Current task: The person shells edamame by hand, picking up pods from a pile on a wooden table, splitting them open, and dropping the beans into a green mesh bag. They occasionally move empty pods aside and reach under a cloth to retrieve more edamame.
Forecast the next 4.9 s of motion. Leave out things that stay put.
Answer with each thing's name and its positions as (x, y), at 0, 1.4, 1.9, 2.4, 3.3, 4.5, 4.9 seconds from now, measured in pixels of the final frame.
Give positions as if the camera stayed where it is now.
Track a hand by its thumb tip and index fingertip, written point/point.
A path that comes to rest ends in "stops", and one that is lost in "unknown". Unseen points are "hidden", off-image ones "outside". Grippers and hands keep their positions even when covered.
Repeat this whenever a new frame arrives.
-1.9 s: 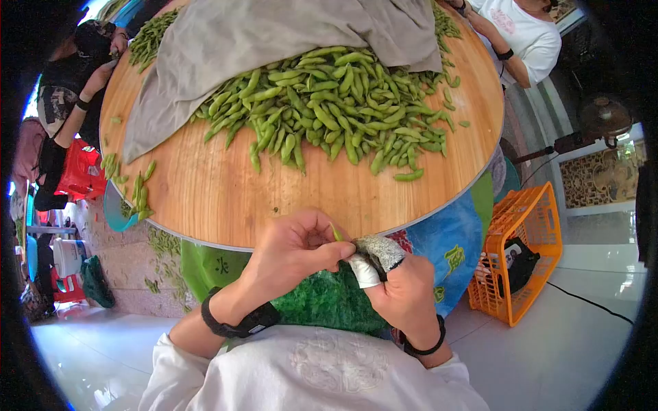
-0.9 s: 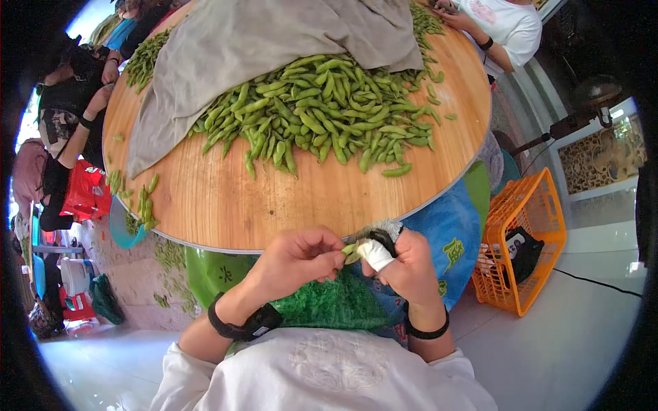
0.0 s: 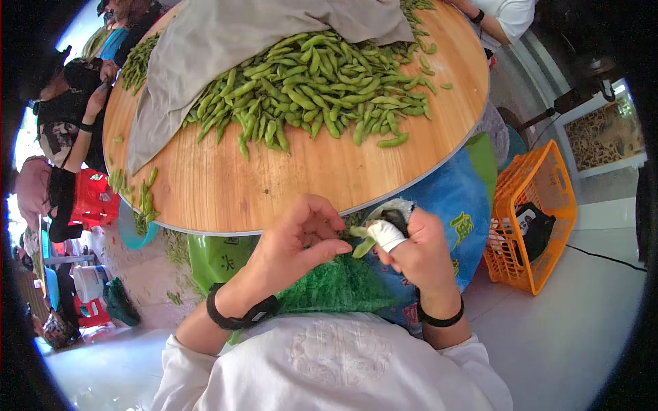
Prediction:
small dark shelling knife: (393, 219) (440, 224) (511, 238) (187, 256) hidden (308, 187) (322, 186)
green edamame pod: (362, 240) (413, 234) (475, 231) (133, 197) hidden hidden hidden
green edamame pod: hidden hidden hidden hidden (207, 232) (279, 170) (290, 176)
left hand: (341, 248)/(333, 225) (277, 207)/(281, 193) (265, 240)/(272, 219) (290, 291)/(298, 279) (211, 230)/(222, 229) (269, 165)/(272, 161) (280, 178)/(287, 166)
right hand: (378, 230)/(371, 231) (426, 231)/(424, 227) (493, 236)/(492, 233) (184, 276)/(158, 238) (329, 267)/(339, 259) (295, 199)/(302, 196) (303, 205)/(303, 195)

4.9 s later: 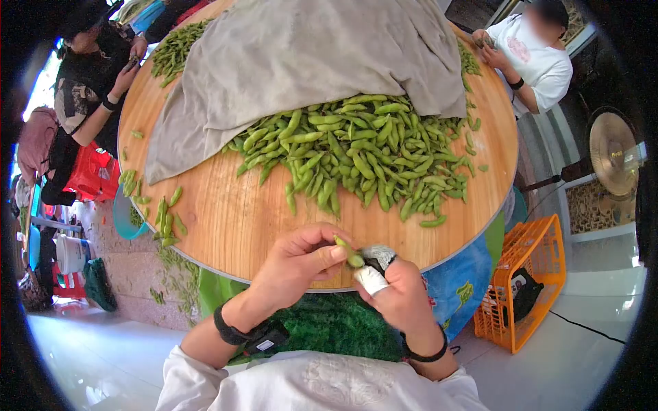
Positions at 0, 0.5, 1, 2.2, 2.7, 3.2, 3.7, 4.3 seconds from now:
small dark shelling knife: (374, 264) (384, 267) (398, 259) (379, 283) (370, 282) (364, 265) (362, 268) (367, 265)
green edamame pod: (349, 253) (357, 258) (367, 271) (344, 282) hidden hidden hidden hidden
green edamame pod: (291, 199) (291, 199) (291, 199) (291, 199) (315, 219) (340, 240) (345, 248) (351, 253)
left hand: (345, 259)/(351, 246) (355, 265)/(357, 256) (356, 273)/(353, 264) (330, 294)/(329, 278) (276, 212)/(288, 200) (336, 239)/(327, 232) (339, 243)/(331, 237) (344, 248)/(340, 235)
right hand: (354, 280)/(353, 268) (373, 278)/(369, 279) (375, 269)/(379, 262) (362, 291)/(360, 279) (359, 297)/(348, 278) (351, 277)/(348, 261) (353, 279)/(353, 260) (353, 272)/(357, 266)

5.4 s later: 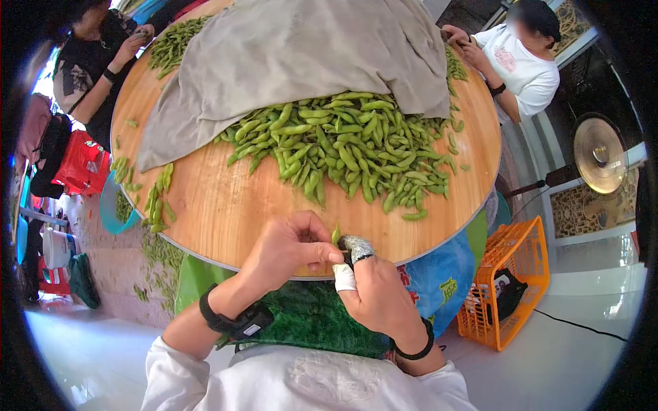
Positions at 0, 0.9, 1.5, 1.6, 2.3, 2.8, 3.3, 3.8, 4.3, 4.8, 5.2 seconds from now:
small dark shelling knife: (347, 258) (348, 262) (346, 261) (344, 262) (357, 261) (367, 249) (386, 245) (392, 250) (386, 253) (411, 258) (398, 267)
green edamame pod: (336, 237) (343, 250) (338, 252) (338, 255) (339, 251) (338, 278) (362, 277) (367, 266) (361, 257) (381, 276) (372, 282)
left hand: (337, 252)/(326, 244) (330, 259)/(331, 254) (331, 264)/(327, 259) (332, 269)/(328, 262) (328, 252)/(332, 249) (340, 270)/(340, 263) (346, 290)/(345, 277) (355, 277)/(360, 267) (350, 295)/(360, 291) (352, 301)/(359, 294) (360, 290)/(360, 280)
right hand: (339, 279)/(353, 269) (341, 273)/(354, 275) (344, 268)/(351, 270) (348, 268)/(351, 266) (344, 273)/(339, 266) (356, 259)/(355, 264) (379, 254)/(377, 260) (376, 259)/(379, 264) (373, 261)/(375, 267) (396, 265)/(397, 273) (382, 271)/(382, 277)

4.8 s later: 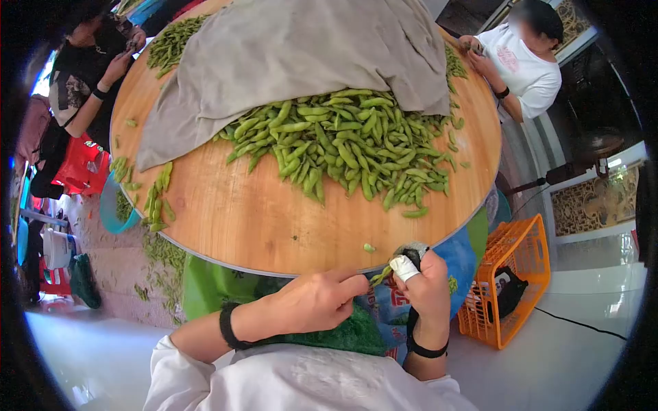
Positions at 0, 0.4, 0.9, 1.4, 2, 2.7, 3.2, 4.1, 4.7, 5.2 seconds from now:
small dark shelling knife: (411, 256) (399, 265) (391, 262) (383, 260) (366, 247) (360, 255) (346, 262) (343, 266) (353, 259) (373, 255)
green edamame pod: hidden hidden hidden hidden hidden (318, 237) (329, 249) (331, 251) (334, 253) (349, 246)
left hand: (353, 299)/(359, 292) (360, 288)/(360, 278) (205, 206)/(218, 186) (285, 188)/(292, 180) (270, 206)/(272, 197) (305, 235)/(309, 230) (321, 238)/(320, 228) (324, 245)/(317, 243) (329, 245)/(323, 237) (344, 253)/(347, 237)
right hand: (396, 262)/(397, 271) (382, 269)/(382, 275) (362, 251)/(373, 248) (376, 269)/(370, 253) (352, 251)/(350, 238) (348, 251)/(353, 220) (337, 274)/(326, 263) (335, 280)/(333, 261) (342, 270)/(336, 274) (355, 263)/(353, 254)

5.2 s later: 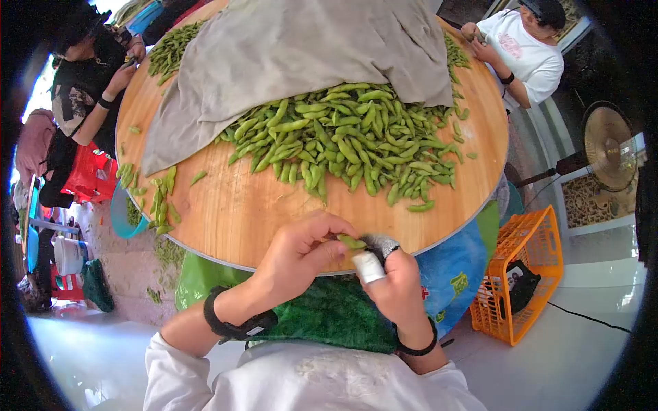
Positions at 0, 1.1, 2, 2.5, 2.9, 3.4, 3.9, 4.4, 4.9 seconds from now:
small dark shelling knife: (375, 251) (391, 253) (397, 261) (411, 269) (405, 263) (380, 264) (362, 248) (362, 256) (364, 257)
green edamame pod: (351, 242) (358, 272) (367, 265) (372, 274) (214, 213) (183, 184) stops
green edamame pod: hidden hidden hidden hidden hidden hidden (333, 229) (347, 243) (351, 245)
left hand: (345, 250)/(349, 234) (350, 268)/(357, 256) (364, 265)/(365, 254) (372, 280)/(376, 274) (224, 239)/(233, 218) (306, 186)/(317, 175) (327, 215)/(328, 216) (344, 232)/(341, 231) (348, 241)/(345, 238)
right hand: (357, 260)/(355, 250) (374, 256)/(373, 258) (380, 267)/(381, 263) (392, 279)/(391, 271) (387, 272)/(385, 268) (363, 272)/(360, 267) (347, 256)/(342, 245) (351, 266)/(350, 256) (354, 267)/(353, 252)

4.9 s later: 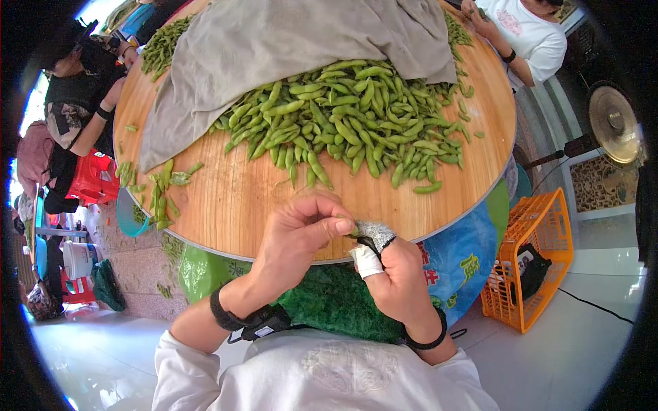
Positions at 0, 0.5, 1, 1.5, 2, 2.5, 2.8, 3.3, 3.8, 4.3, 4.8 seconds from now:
small dark shelling knife: (367, 244) (376, 260) (375, 282) (373, 270) (360, 245) (362, 243) (371, 250) (376, 265) (374, 273) (372, 239) (368, 237)
green edamame pod: (353, 231) (359, 270) hidden hidden hidden hidden hidden hidden hidden hidden hidden
green edamame pod: hidden hidden hidden hidden (335, 221) (348, 232) (352, 250) hidden hidden hidden hidden
green edamame pod: hidden hidden hidden hidden hidden hidden (312, 179) (312, 179) (323, 193) (335, 209) (355, 224)
left hand: (349, 226)/(345, 223) (347, 269)/(351, 265) (267, 237)/(276, 228) (284, 186)/(296, 174) (325, 205)/(318, 210) (348, 225)/(334, 225) (348, 254)/(339, 246) (337, 289)/(348, 281) (287, 191)/(301, 178) (331, 206)/(331, 203) (345, 215)/(341, 212)
right hand: (356, 254)/(356, 239) (372, 273)/(371, 278) (372, 297)/(374, 284) (356, 283)/(357, 269) (347, 254)/(347, 239) (350, 251)/(353, 245) (362, 265)/(353, 264) (365, 279)/(363, 275) (360, 284)/(365, 271) (356, 250)/(350, 233) (357, 248)/(357, 236)

